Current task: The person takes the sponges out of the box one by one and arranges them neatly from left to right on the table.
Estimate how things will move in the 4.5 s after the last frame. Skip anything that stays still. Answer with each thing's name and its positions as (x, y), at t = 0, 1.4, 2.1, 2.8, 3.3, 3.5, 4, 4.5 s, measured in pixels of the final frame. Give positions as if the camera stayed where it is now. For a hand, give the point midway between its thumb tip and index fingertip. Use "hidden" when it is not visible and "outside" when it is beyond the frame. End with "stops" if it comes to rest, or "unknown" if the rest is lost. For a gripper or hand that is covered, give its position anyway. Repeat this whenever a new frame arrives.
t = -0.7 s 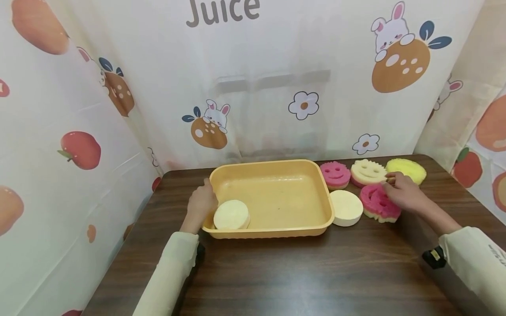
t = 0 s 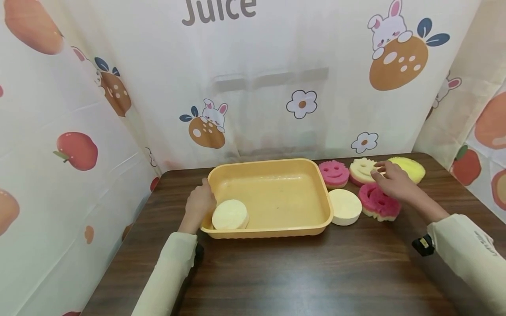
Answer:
right hand: (376, 169) (331, 158) (318, 155) (303, 154) (290, 157) (287, 157) (277, 160) (271, 161)

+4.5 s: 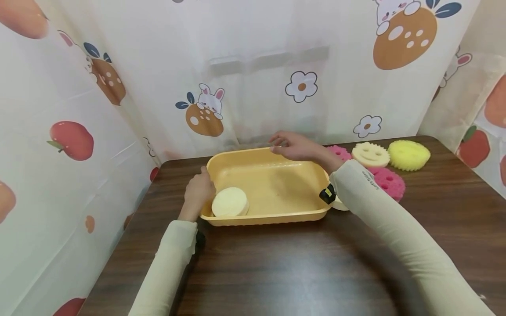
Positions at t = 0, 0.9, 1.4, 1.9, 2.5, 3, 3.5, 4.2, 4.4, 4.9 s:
right hand: (270, 147) (256, 157) (249, 163) (244, 169) (239, 174) (234, 180) (226, 185) (221, 192) (220, 194) (221, 198)

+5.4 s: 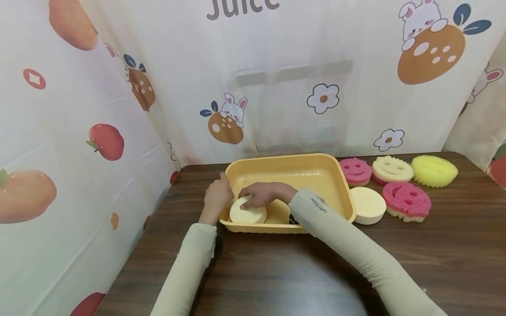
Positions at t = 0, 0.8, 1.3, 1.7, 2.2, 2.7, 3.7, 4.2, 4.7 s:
round pale yellow sponge: (247, 211) (247, 211) (248, 210) (253, 207) (261, 203) (267, 190) (288, 178) (300, 175) (315, 172)
right hand: (239, 205) (238, 204) (240, 202) (245, 196) (254, 189) (261, 174) (286, 161) (300, 157) (317, 153)

